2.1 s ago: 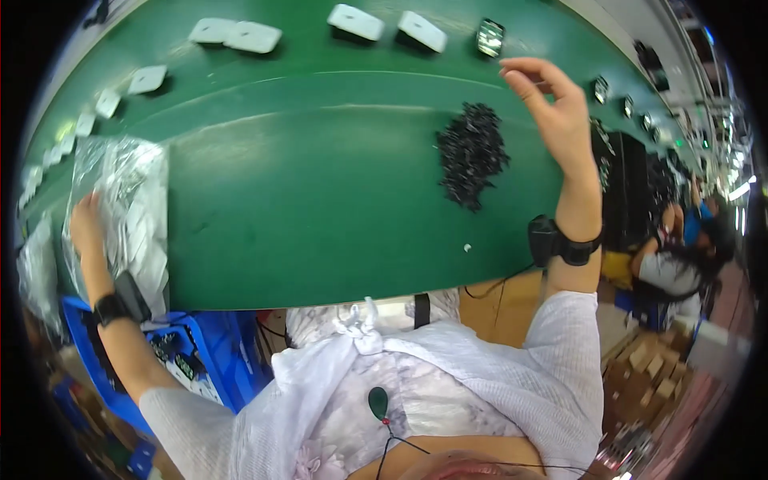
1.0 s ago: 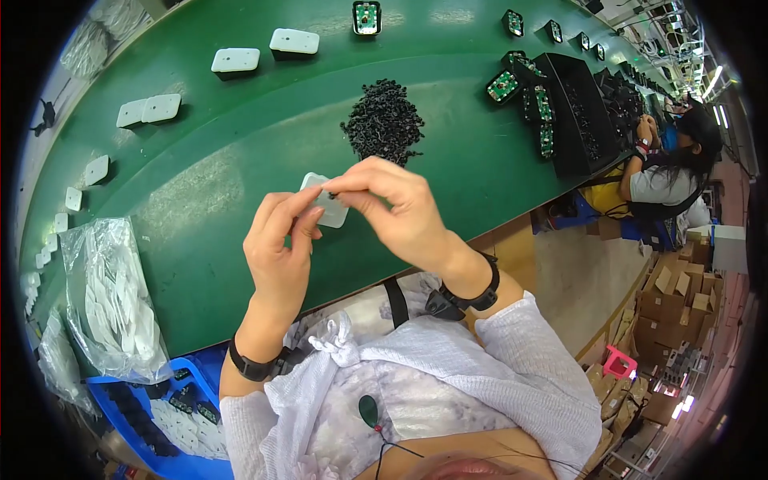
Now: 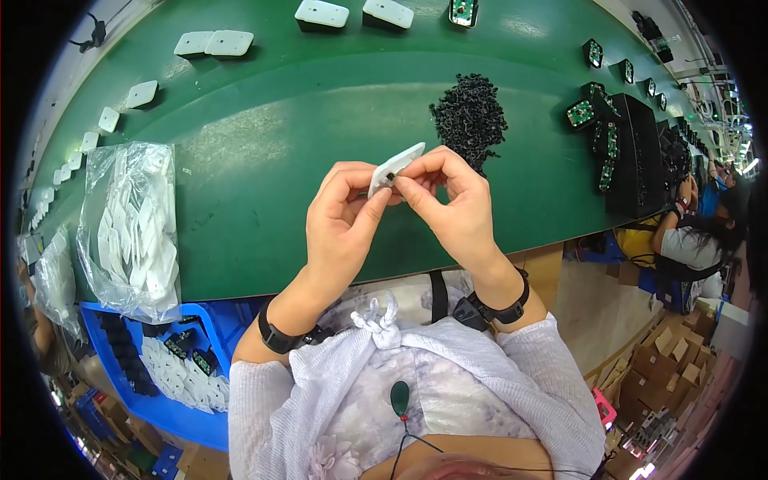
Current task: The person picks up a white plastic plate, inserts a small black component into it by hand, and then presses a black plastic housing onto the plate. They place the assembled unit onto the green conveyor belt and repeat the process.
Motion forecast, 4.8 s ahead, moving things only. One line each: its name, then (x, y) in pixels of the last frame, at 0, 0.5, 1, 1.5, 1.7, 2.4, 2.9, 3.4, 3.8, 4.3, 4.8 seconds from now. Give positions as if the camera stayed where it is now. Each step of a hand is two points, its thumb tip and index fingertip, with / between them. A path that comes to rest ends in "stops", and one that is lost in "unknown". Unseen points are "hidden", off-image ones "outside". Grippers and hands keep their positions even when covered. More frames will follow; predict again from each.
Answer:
white plastic plate: (396, 167) (392, 178) (388, 175) (389, 172) (379, 182) (375, 179) (320, 156) (336, 156) (312, 187) (321, 179) (331, 170)
black plastic housing: (463, 11) (463, 11) (463, 11) (463, 11) (463, 11) (463, 11) (437, 19) (394, 103) (332, 168) (335, 168) (316, 146)
small black component: (390, 176) (382, 190) (380, 180) (370, 184) (366, 185) (362, 179) (318, 151) (341, 155) hidden hidden hidden
left hand: (387, 189)/(386, 178) (381, 198)/(378, 190) (372, 189)/(373, 183) (372, 189)/(370, 184) (350, 190)/(348, 192) (330, 174)/(337, 161) (311, 127)/(317, 125) (326, 180)/(320, 139) (299, 186)/(313, 148) (318, 190)/(327, 148) (329, 182)/(330, 170)
right hand: (401, 184)/(406, 176) (396, 179)/(417, 158) (415, 193)/(437, 170) (398, 200)/(402, 188) (383, 199)/(411, 161) (372, 189)/(383, 178) (412, 10)/(438, 1) (407, 116)/(400, 85) (354, 175)/(338, 149) (357, 175)/(337, 149) (340, 163)/(334, 121)

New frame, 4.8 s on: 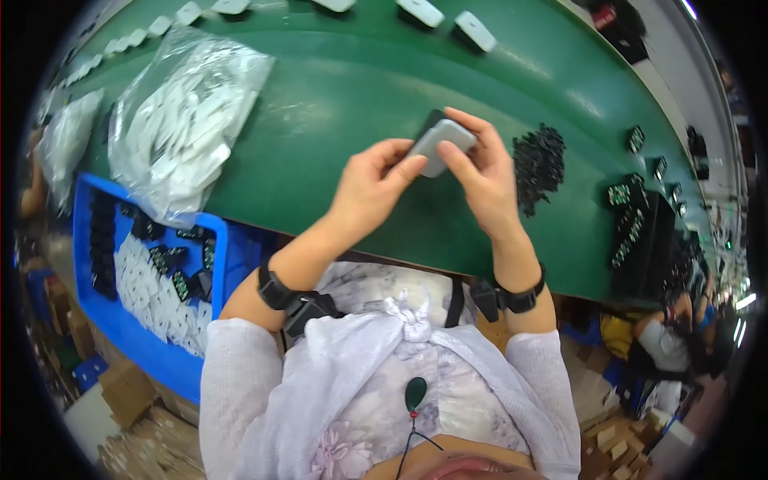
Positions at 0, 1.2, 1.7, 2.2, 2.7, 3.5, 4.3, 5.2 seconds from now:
white plastic plate: (440, 146) (553, 67) (559, 69) stops
white plastic plate: hidden hidden (202, 85) (468, 183) (493, 190) (500, 224) (503, 189) (485, 188)
black plastic housing: (431, 122) (543, 72) (550, 74) stops
small black component: hidden hidden hidden hidden hidden (505, 208) (491, 198) (478, 197)
left hand: (421, 158)/(419, 150) (206, 109)/(209, 96) (186, 79)/(184, 74) (452, 173)/(465, 165) (481, 182)/(492, 179) (493, 209)/(505, 203) (487, 200)/(487, 199) (475, 197)/(474, 193)
right hand: (445, 146)/(449, 111) (538, 64)/(537, 58) (572, 163)/(573, 156) (556, 181)/(563, 182) (552, 195)/(546, 180) (517, 215)/(524, 209) (501, 206)/(512, 201) (478, 205)/(486, 198)

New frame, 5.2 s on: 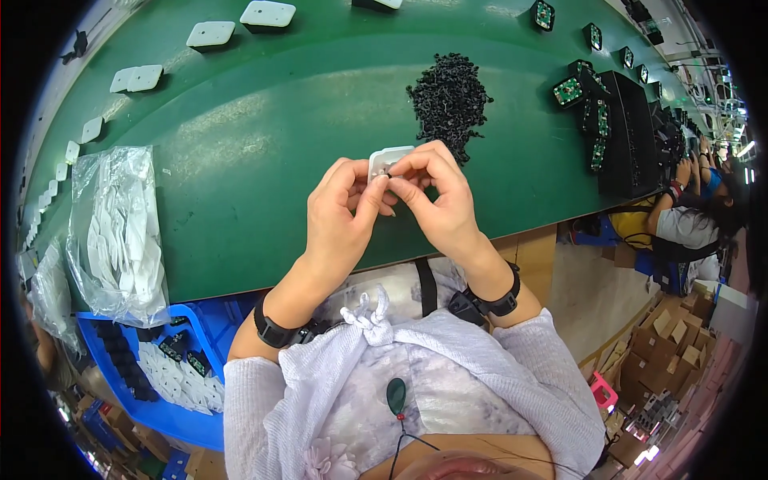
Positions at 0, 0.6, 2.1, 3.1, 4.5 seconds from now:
white plastic plate: (391, 162) (387, 157) (379, 173) (279, 156) hidden
black plastic housing: (568, 91) (568, 91) (568, 91) (549, 89) (338, 174)
small black component: (388, 175) (396, 171) (376, 179) (281, 149) hidden
left hand: (383, 178)/(383, 172) (376, 176)/(386, 167) (368, 183)/(368, 179) (262, 130)/(266, 118) (305, 190)/(332, 157)
right hand: (391, 184)/(397, 172) (407, 177)/(407, 166) (405, 180)/(421, 167) (559, 103)/(553, 73) (378, 189)/(348, 164)

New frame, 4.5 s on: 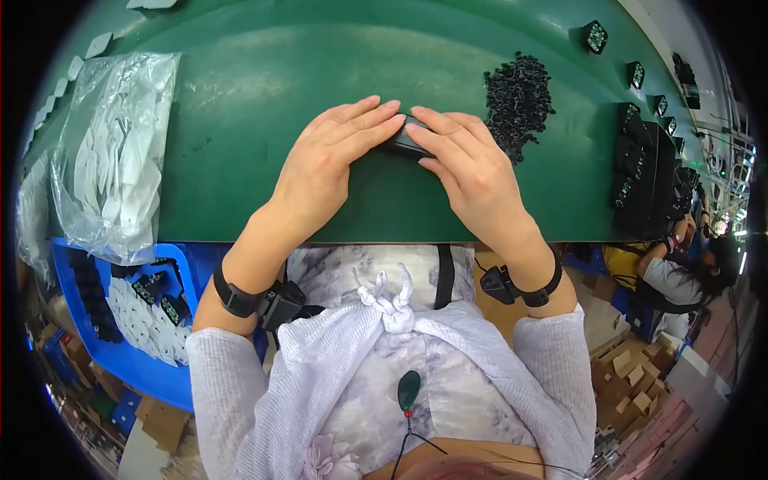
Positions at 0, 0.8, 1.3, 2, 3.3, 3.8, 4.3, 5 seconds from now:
white plastic plate: hidden (451, 124) (539, 19) outside outside stops
white plastic plate: hidden hidden hidden (82, 168) (457, 147) (463, 154) (465, 143) (467, 150)
black plastic housing: (406, 136) (440, 87) outside outside stops
small black component: hidden hidden hidden hidden (519, 135) (468, 159) (460, 157) (461, 158)
left hand: (353, 143)/(396, 116) (429, 135)/(426, 123) (122, 90)/(120, 81) (73, 162)/(71, 171) (440, 151)/(453, 138) (446, 159)/(466, 151) (451, 162)/(454, 147) (454, 163)/(454, 159)
right hand: (431, 163)/(413, 128) (459, 119)/(466, 73) (559, 27)/outside outside (535, 143)/(534, 132) (481, 169)/(481, 163) (473, 161)/(483, 160) (478, 166)/(505, 138)

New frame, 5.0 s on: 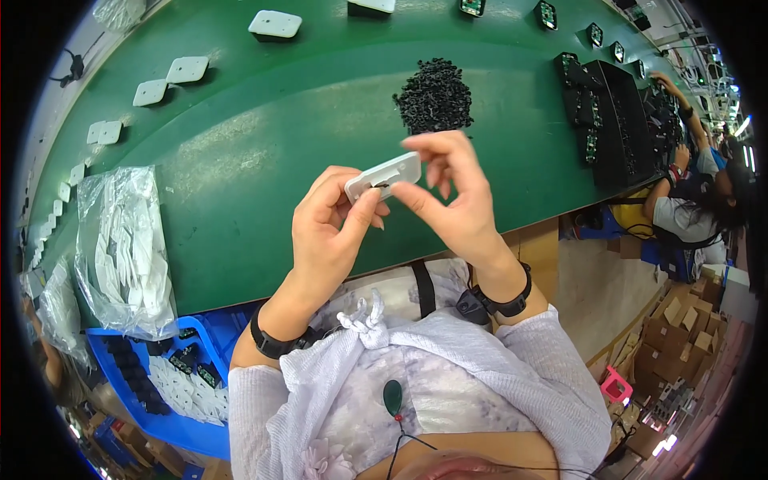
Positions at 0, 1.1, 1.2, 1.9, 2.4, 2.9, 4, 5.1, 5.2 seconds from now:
white plastic plate: (383, 176) (303, 166) (300, 165) (313, 189) (317, 177) (320, 164) (450, 11) (433, 3) (433, 3)
white plastic plate: hidden hidden hidden hidden hidden hidden hidden (295, 165) (317, 172)
black plastic housing: (472, 6) (475, 9) (512, 41) (327, 175) (323, 172) (299, 147) (448, 22) (425, 14) (425, 14)
small black component: (379, 185) (299, 165) (300, 161) hidden hidden hidden hidden hidden hidden
left hand: (373, 192)/(375, 188) (298, 165)/(273, 125) (305, 179)/(273, 132) (295, 190)/(314, 151) (305, 204)/(320, 164) (323, 174)/(319, 166) (130, 285)/(114, 250) (276, 179)/(269, 173) (301, 181)/(290, 170)
right hand: (397, 186)/(411, 151) (463, 6)/outside (493, 44)/(508, 25) (365, 176)/(342, 153) (366, 181)/(337, 164) (343, 164)/(334, 118) (454, 5)/outside (465, 138)/(473, 130) (466, 139)/(473, 134)

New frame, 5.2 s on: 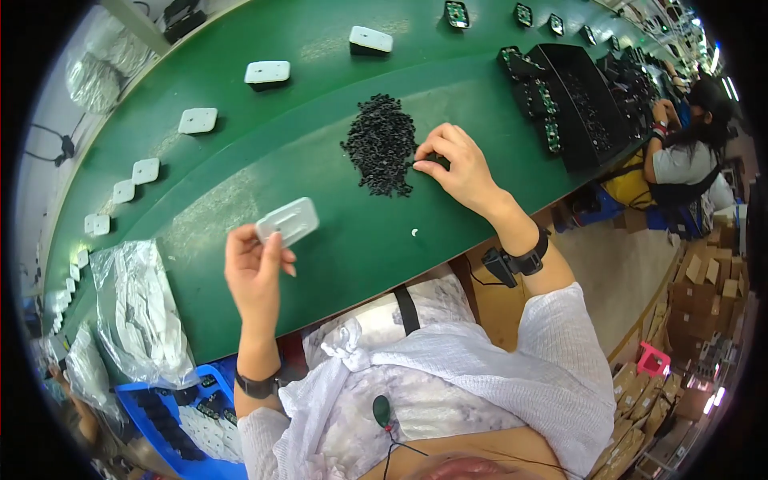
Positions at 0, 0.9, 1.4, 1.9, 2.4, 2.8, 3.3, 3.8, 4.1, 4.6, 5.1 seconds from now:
white plastic plate: (287, 223) (336, 236) (301, 218) (314, 214) (262, 255) (201, 282) (176, 262) (186, 215) (72, 231) (91, 296) (113, 252)
small black component: (413, 164) (346, 199) (298, 226) (257, 250) (222, 271) (199, 286) (174, 263) (185, 216) (139, 251) (91, 299) (113, 253)
left hand: (274, 234)/(264, 226) (332, 237)/(331, 223) (297, 235)/(296, 227) (310, 237)/(306, 230) (261, 277)/(253, 274) (177, 435)/(156, 443) unknown
right hand: (421, 163)/(426, 156) (344, 222)/(351, 217) (312, 227)/(315, 222) (323, 224)/(331, 222) (271, 251)/(273, 237) (201, 286)/(209, 269) (177, 269)/(188, 257) (185, 218)/(192, 206) (70, 239)/(75, 226) (89, 298)/(93, 288) (110, 254)/(117, 246)

